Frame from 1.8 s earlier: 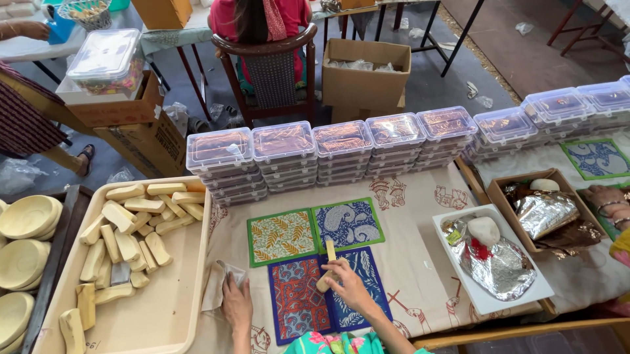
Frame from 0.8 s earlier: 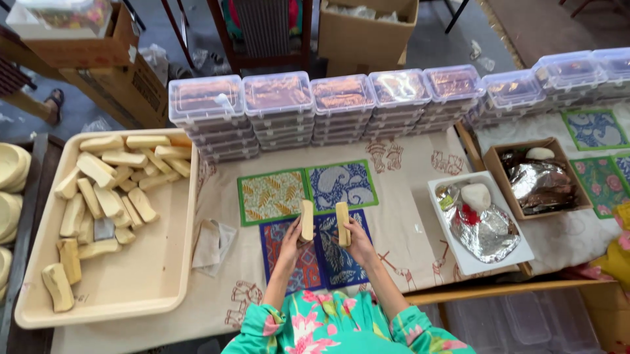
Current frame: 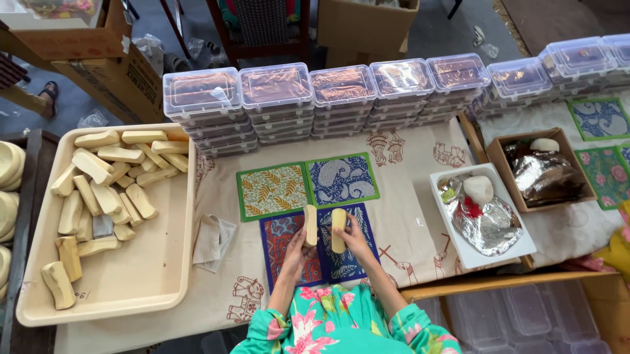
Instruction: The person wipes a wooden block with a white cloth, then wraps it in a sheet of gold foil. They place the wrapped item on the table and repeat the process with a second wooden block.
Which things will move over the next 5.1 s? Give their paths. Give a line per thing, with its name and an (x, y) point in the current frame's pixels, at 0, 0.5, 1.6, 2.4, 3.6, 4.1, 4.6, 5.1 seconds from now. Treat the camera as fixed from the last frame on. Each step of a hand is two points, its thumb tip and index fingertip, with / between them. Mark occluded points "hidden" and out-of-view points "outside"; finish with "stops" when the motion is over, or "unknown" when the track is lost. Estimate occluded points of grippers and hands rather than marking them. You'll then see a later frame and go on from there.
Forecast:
pale wooden block: (339, 230) (335, 220) (314, 224) (313, 210) stops
pale wooden block: (311, 225) (295, 226) (306, 226) (313, 214) stops
gold and silver foil sheet: (488, 225) (488, 225) (488, 225) (488, 225) (486, 223) (487, 216) (479, 205) (481, 196)
left hand: (303, 232)/(309, 227) (292, 234)/(294, 229) (317, 236)/(303, 224) (306, 225)/(307, 204) (305, 223)/(305, 203) stops
right hand: (336, 227)/(338, 216) (335, 225)/(343, 215) (323, 228)/(318, 226) (325, 218)/(317, 194) (445, 202)/(466, 195) (466, 235)/(486, 229) (501, 214)/(509, 212) (502, 204)/(505, 204)

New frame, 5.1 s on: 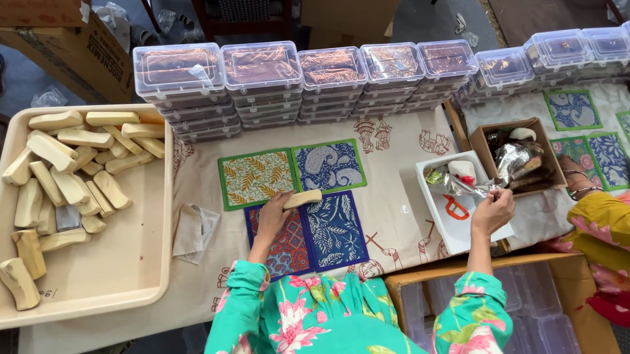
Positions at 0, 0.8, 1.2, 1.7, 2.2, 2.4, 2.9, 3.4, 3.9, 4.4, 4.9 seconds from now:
gold and silver foil sheet: (471, 186) (456, 199) (470, 203) (500, 191) (522, 189) (451, 178) (334, 246) (315, 235) (318, 232) (309, 216) (250, 229)
left hand: (296, 210)/(294, 190) (294, 210)/(293, 190) (296, 211)/(294, 190) (297, 209)/(295, 190) (298, 210)/(295, 190) (299, 211)/(295, 190) (313, 221)/(274, 184) (300, 212)/(279, 207) (289, 213)/(286, 201) (289, 227)/(269, 220) (256, 238)/(253, 226)
right hand: (491, 194)/(494, 194) (475, 206)/(496, 208) (495, 206)/(503, 200) (537, 196)/(537, 195) (542, 197)/(556, 187) (470, 180)/(474, 171) (356, 221)/(347, 210) (324, 221)/(346, 187) (330, 221)/(331, 197) (334, 192)/(341, 170) (302, 221)/(297, 192)

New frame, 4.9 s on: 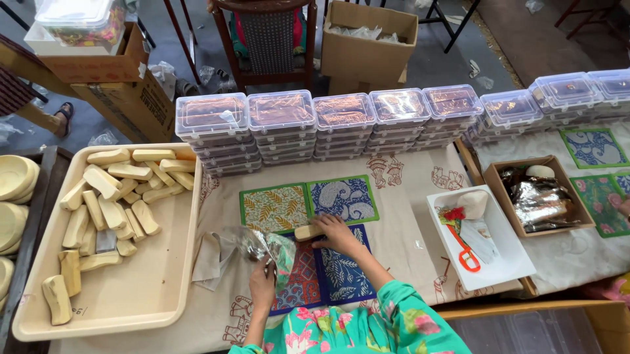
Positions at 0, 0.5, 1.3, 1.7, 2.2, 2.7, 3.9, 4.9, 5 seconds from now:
pale wooden block: (309, 231) (328, 237) (329, 227) (323, 234) (326, 234) (333, 245) (329, 234) (331, 229) (329, 228)
pale wooden block: (309, 235) (327, 240) (324, 232) (321, 237) (324, 240) (330, 248) (327, 241) (331, 235) (329, 235)
gold and silver foil sheet: (264, 252) (282, 248) (315, 234) (311, 232) (313, 230) (319, 229) (315, 222) (322, 223) (321, 221)
left hand: (269, 262)/(267, 250) (281, 263)/(281, 249) (328, 252)/(324, 232) (324, 261)/(320, 231) (314, 232)/(315, 219) (319, 230)/(322, 216) (324, 249)/(319, 226) (319, 242)/(314, 224) (318, 243)/(313, 222)
right hand: (313, 247)/(310, 219) (337, 249)/(333, 230) (329, 245)/(330, 226) (326, 247)/(330, 228) (330, 247)/(332, 229) (331, 242)/(331, 231) (333, 249)/(339, 229) (342, 246)/(340, 221) (341, 247)/(340, 222)

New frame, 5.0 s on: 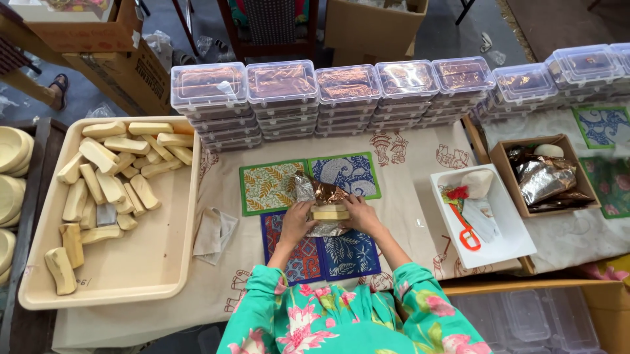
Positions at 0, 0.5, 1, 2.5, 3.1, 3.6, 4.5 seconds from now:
left hand: (318, 223)/(314, 202) (316, 225)/(309, 202) (318, 233)/(313, 228) (311, 214)/(310, 207) (303, 226)/(298, 217) (323, 219)/(323, 203) (318, 222)/(322, 201)
right hand: (341, 227)/(341, 202) (339, 226)/(343, 205) (332, 224)/(340, 201) (333, 213)/(335, 204) (336, 202)/(340, 203) (335, 204)/(341, 208) (327, 222)/(327, 199)

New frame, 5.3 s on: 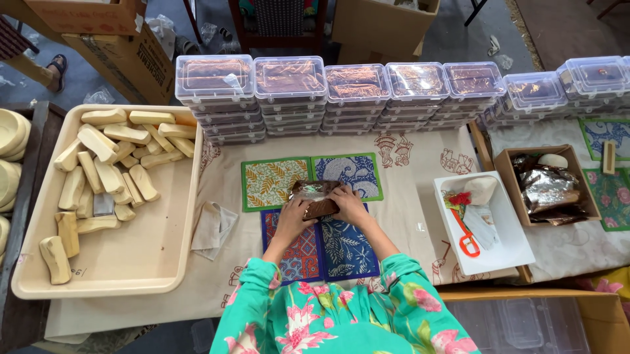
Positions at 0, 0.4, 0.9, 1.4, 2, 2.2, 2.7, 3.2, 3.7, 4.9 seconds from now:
left hand: (315, 222)/(313, 200) (288, 199)/(284, 193) (297, 190)/(295, 189) (310, 197)/(292, 177) (314, 206)/(305, 186) (315, 206)/(307, 185) (315, 205)/(308, 187) (307, 208)/(310, 201) (321, 221)/(314, 196) (312, 215)/(320, 201)
right hand: (335, 218)/(327, 197) (336, 219)/(328, 198) (336, 217)/(329, 198) (335, 217)/(328, 197) (333, 217)/(327, 196) (331, 226)/(327, 196) (335, 201)/(340, 171) (336, 200)/(333, 195) (337, 201)/(333, 195) (328, 216)/(324, 200)

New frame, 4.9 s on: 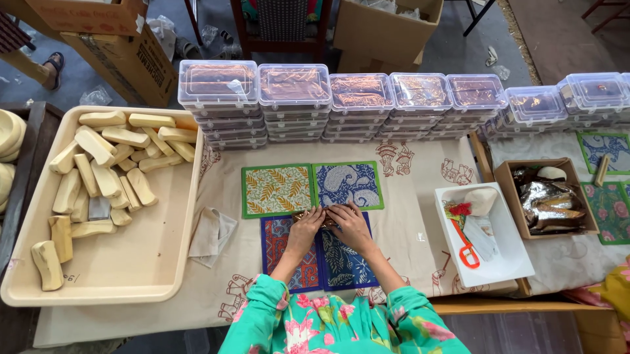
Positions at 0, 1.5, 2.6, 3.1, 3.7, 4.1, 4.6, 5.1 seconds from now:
gold and silver foil sheet: (323, 217) (326, 208) (324, 207) (319, 207) (327, 206) (323, 205) (326, 179) (315, 160)
left hand: (314, 224)/(323, 210) (320, 215)/(323, 202) (319, 213)/(321, 204) (297, 215)/(308, 206) (320, 215)/(324, 203) (317, 214)/(322, 203) (317, 184)/(318, 175) (310, 162)/(311, 152)
right hand: (331, 226)/(327, 210) (333, 206)/(332, 202) (330, 218)/(329, 198) (336, 211)/(330, 201) (337, 209)/(333, 202) (335, 210)/(331, 201) (333, 180)/(330, 172) (326, 155)/(322, 147)

